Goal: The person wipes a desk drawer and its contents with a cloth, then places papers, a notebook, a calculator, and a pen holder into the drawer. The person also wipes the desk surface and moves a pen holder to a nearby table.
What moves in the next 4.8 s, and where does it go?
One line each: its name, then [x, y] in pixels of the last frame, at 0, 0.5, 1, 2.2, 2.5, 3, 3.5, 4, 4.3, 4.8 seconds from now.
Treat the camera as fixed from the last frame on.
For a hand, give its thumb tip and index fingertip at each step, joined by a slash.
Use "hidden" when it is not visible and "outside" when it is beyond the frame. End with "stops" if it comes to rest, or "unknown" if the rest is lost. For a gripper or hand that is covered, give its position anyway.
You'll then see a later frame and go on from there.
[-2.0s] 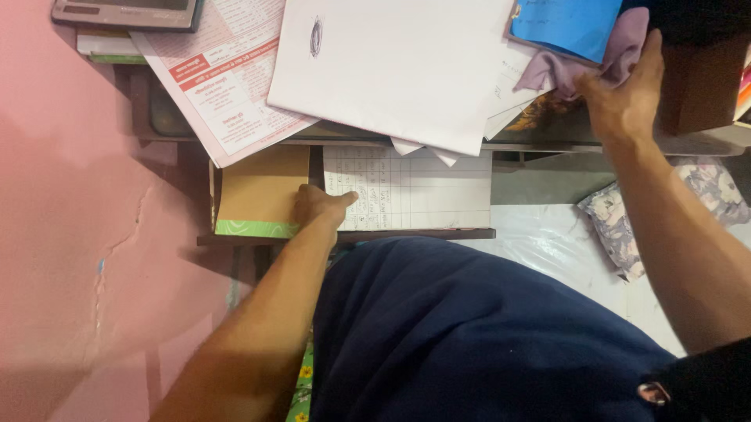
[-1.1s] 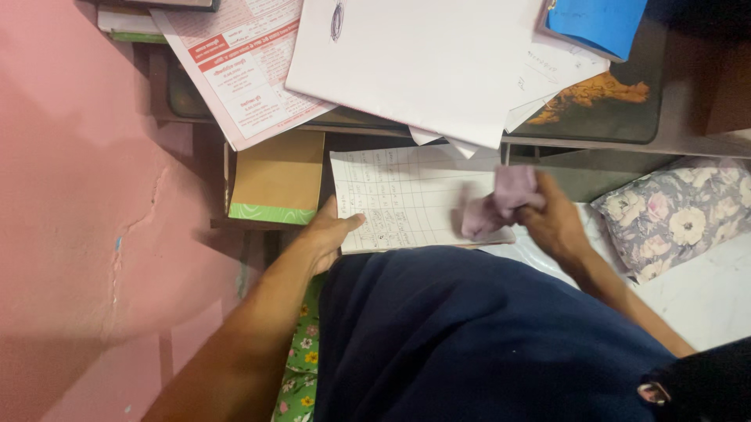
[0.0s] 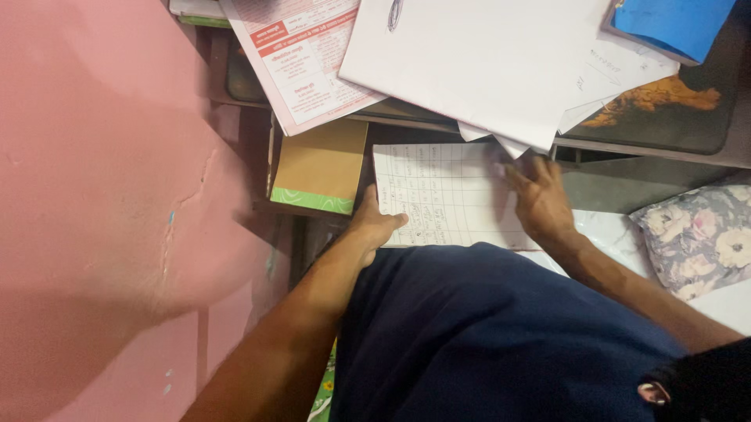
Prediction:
light purple cloth: [512, 173] [396, 176] [493, 220] [564, 229] [668, 167] outside [497, 26] [484, 28] [402, 63] [471, 29]
notebook with handwritten table: [453, 196] [460, 190] [456, 190] [459, 175] [500, 178] [512, 74] [499, 81] stops
left hand: [405, 216]/[389, 192] [346, 168]/[376, 185] [394, 201]/[374, 182] [383, 166]/[390, 157] [400, 141]/[396, 160] [425, 58]/[417, 38] [389, 55]/[393, 63] [325, 54]/[387, 74] [317, 72]/[383, 96] [392, 118]/[387, 99]
right hand: [522, 185]/[498, 170] [395, 200]/[387, 171] [503, 238]/[493, 219] [549, 241]/[555, 227] [657, 168]/[637, 145] outside [499, 47]/outside [498, 50]/[482, 6] [423, 81]/[410, 52] [498, 41]/[479, 7]

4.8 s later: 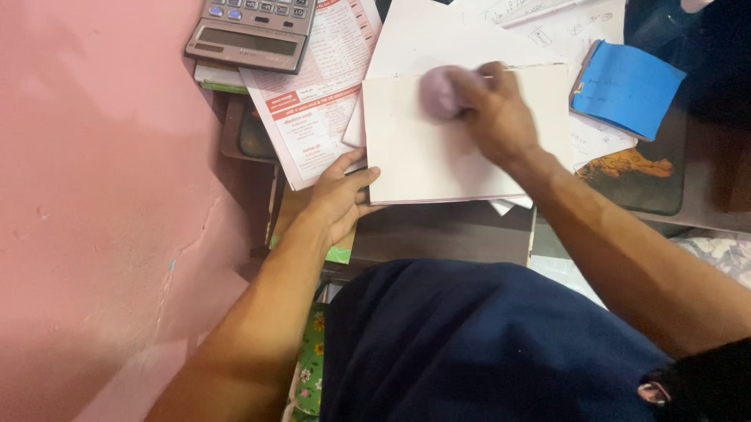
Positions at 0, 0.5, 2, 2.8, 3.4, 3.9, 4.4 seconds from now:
light purple cloth: [444, 93] [387, 168] [620, 246] [561, 287] [550, 241] [545, 224] [536, 227]
notebook with handwritten table: [467, 135] [465, 126] [490, 193] [453, 254] [454, 218] [455, 205] [450, 218]
brown notepad with green binding: [307, 220] [307, 220] [307, 220] [307, 220] [307, 220] [307, 220] [324, 211]
left hand: [377, 169]/[372, 151] [331, 130]/[368, 143] [378, 138]/[371, 99] [376, 233]/[378, 225] [371, 225]/[364, 197] [371, 210]/[363, 183] [353, 224]/[328, 196]
right hand: [467, 102]/[449, 75] [412, 188]/[394, 148] [601, 212]/[587, 211] [530, 272]/[536, 283] [535, 222]/[528, 218] [532, 203]/[527, 208] [528, 201]/[538, 198]

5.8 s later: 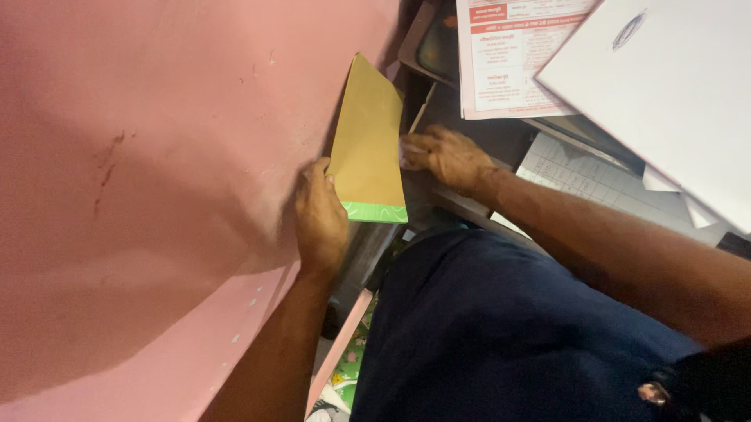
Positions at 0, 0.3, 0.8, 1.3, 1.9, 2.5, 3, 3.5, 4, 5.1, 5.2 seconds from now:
light purple cloth: [410, 152] [439, 114] [436, 184] [410, 160] [471, 187] [555, 219] [605, 257] [626, 270] [709, 202] [619, 342] [625, 345]
brown notepad with green binding: [368, 147] [368, 146] [364, 143] [350, 146] [409, 170] [464, 141] [502, 116] stops
white notebook with an oval scribble: [669, 94] [669, 94] [669, 94] [669, 94] [669, 94] [669, 94] [669, 94] [669, 94] [724, 43] [568, 217] [572, 217]
left hand: [331, 179]/[330, 160] [327, 178]/[329, 160] [324, 175]/[322, 156] [316, 181]/[311, 163] [359, 185]/[364, 178] [421, 152]/[414, 126] [425, 155]/[420, 117] [544, 89]/[544, 77] [571, 40]/outside [475, 198]/[471, 178] [475, 199]/[473, 180]
right hand: [430, 163]/[408, 161] [462, 146]/[464, 139] [456, 200]/[427, 198] [430, 179]/[409, 178] [483, 177]/[469, 179] [580, 218]/[561, 217] [618, 249]/[608, 250] [651, 262]/[638, 259] [747, 188]/[722, 180] [601, 313]/[592, 324] [604, 312]/[598, 325]

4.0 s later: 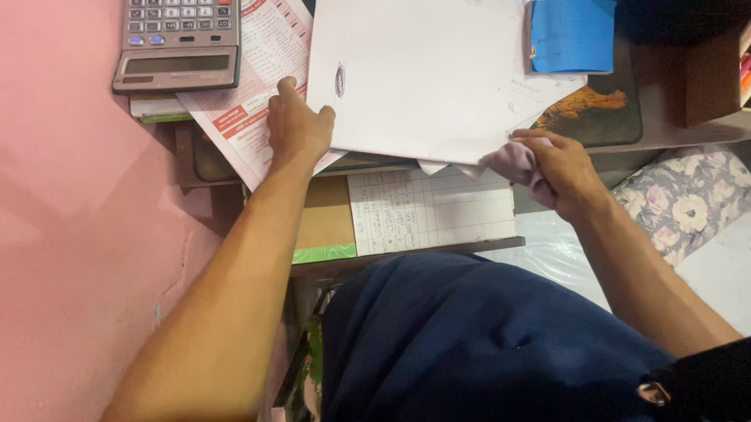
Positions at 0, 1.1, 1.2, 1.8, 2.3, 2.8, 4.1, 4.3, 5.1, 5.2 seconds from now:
light purple cloth: [516, 165] [545, 300] [549, 301] [514, 230] [511, 233] [517, 249] [538, 241] [562, 209] [565, 135] [575, 117]
white notebook with an oval scribble: [417, 80] [431, 241] [432, 240] [426, 206] [428, 206] [427, 208] [430, 215] stops
white notebook with scribbled notes and sketches: [540, 84] [540, 84] [540, 84] [540, 84] [540, 84] [540, 84] [540, 84] [540, 84] [480, 82] [468, 68]
left hand: [328, 113]/[288, 83] [360, 265]/[349, 246] [361, 266]/[351, 247] [353, 206]/[339, 187] [353, 226]/[341, 218] [353, 231]/[340, 223] [391, 201]/[379, 201] [417, 115]/[408, 95] [405, 70]/[401, 60] [385, 76]/[382, 62]
right hand: [529, 143]/[513, 141] [518, 286]/[519, 296] [518, 285]/[522, 296] [510, 212]/[506, 211] [504, 221]/[512, 219] [505, 234]/[514, 226] [546, 242]/[538, 218] [565, 191]/[573, 181] [569, 110]/[582, 93] [586, 90]/[598, 90]

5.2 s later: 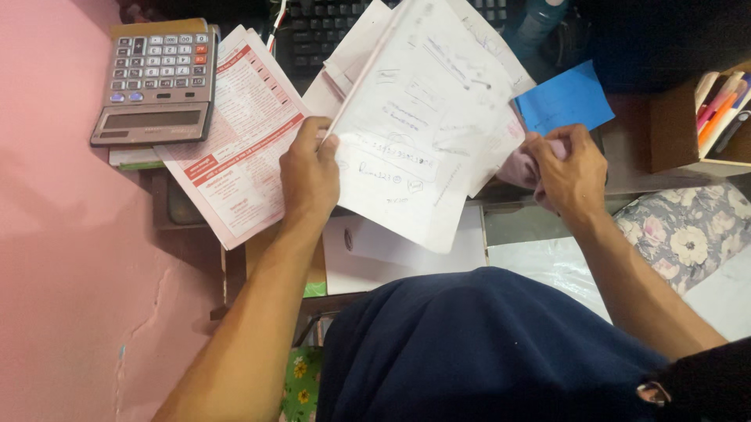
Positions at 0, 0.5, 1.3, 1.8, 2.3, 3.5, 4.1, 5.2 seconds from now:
light purple cloth: [524, 166] [465, 206] [472, 270] [470, 284] [427, 314] [513, 282] [509, 281] [530, 232]
white notebook with scribbled notes and sketches: [422, 123] [439, 130] [331, 195] [328, 254] [289, 316] [433, 267] [430, 264] [473, 294]
stack of handwritten lined papers: [361, 49] [361, 49] [361, 49] [361, 49] [361, 49] [361, 49] [361, 49] [491, 139]
left hand: [332, 137]/[330, 125] [421, 218]/[427, 203] [272, 213]/[281, 201] [287, 317]/[293, 298] [268, 373]/[282, 362] [359, 262]/[340, 234] [351, 268]/[341, 242] [435, 158]/[430, 162]
right hand: [530, 143]/[546, 141] [453, 148]/[448, 163] [456, 229]/[458, 234] [452, 253]/[448, 257] [395, 290]/[405, 297] [515, 257]/[512, 253] [507, 258]/[509, 253] [539, 202]/[532, 202]

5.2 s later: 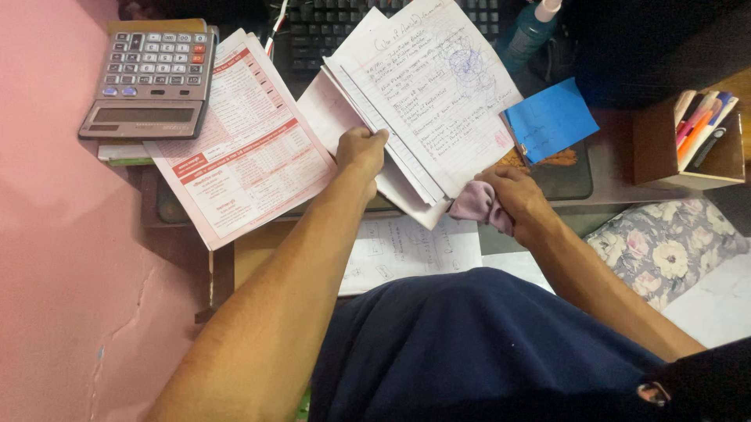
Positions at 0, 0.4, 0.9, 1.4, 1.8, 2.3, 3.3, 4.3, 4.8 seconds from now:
light purple cloth: [479, 204] [473, 180] [464, 204] [487, 188] [446, 181] [469, 236] [506, 187] [489, 165] [570, 249]
stack of handwritten lined papers: [425, 100] [421, 90] [416, 95] [378, 156] [375, 158] [380, 207] [439, 148] [460, 98] [538, 147]
left hand: [387, 133]/[385, 139] [395, 128]/[373, 125] [397, 137]/[369, 129] [340, 174]/[316, 165] [344, 180]/[329, 174] [355, 218]/[349, 194] [389, 152]/[370, 145] [356, 98]/[356, 81] [434, 133]/[444, 99]
right hand: [485, 175]/[480, 176] [474, 153]/[461, 163] [453, 173]/[453, 186] [488, 150]/[495, 144] [443, 152]/[442, 152] [444, 207]/[449, 205] [499, 155]/[496, 145] [500, 126]/[496, 131] [558, 208]/[554, 217]

